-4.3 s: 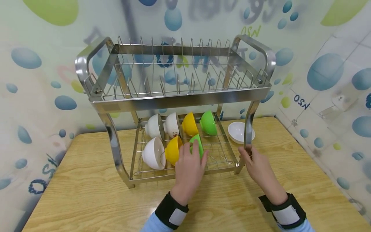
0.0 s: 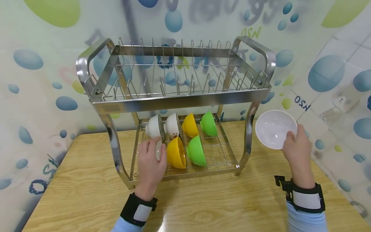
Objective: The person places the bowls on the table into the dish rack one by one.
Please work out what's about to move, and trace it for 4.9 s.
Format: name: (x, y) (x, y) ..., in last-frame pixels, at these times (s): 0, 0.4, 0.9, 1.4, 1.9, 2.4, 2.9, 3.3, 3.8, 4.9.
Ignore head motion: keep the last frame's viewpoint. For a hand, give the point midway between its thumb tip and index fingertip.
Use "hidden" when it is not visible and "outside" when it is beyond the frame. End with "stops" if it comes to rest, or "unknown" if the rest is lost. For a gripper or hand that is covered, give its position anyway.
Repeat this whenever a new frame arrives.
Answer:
white bowl: (276, 130) (277, 133) (258, 140) (234, 146) (217, 148) (208, 148) (198, 150) (197, 151) (190, 147) (187, 145)
left hand: (159, 142) (165, 141) (174, 142) (179, 143) (180, 144) (180, 143) (179, 141) (179, 141) (172, 139) (168, 137)
right hand: (291, 127) (293, 128) (271, 132) (245, 136) (227, 139) (218, 138) (208, 139) (205, 141) (215, 139) (241, 154)

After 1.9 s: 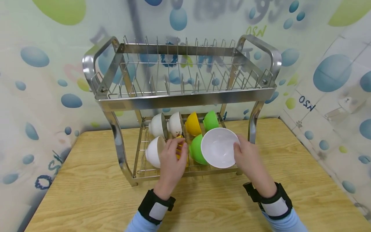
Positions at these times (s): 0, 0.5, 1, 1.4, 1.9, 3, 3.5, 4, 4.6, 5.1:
white bowl: (220, 148) (211, 147) (201, 149) (200, 150) (194, 146) (190, 144) (191, 144) (204, 142) (218, 138) (223, 137)
left hand: (183, 143) (183, 142) (183, 140) (182, 139) (175, 137) (171, 135) (174, 136) (190, 135) (214, 132) (224, 133)
right hand: (231, 139) (221, 137) (211, 138) (208, 140) (218, 138) (244, 153) (241, 156) stops

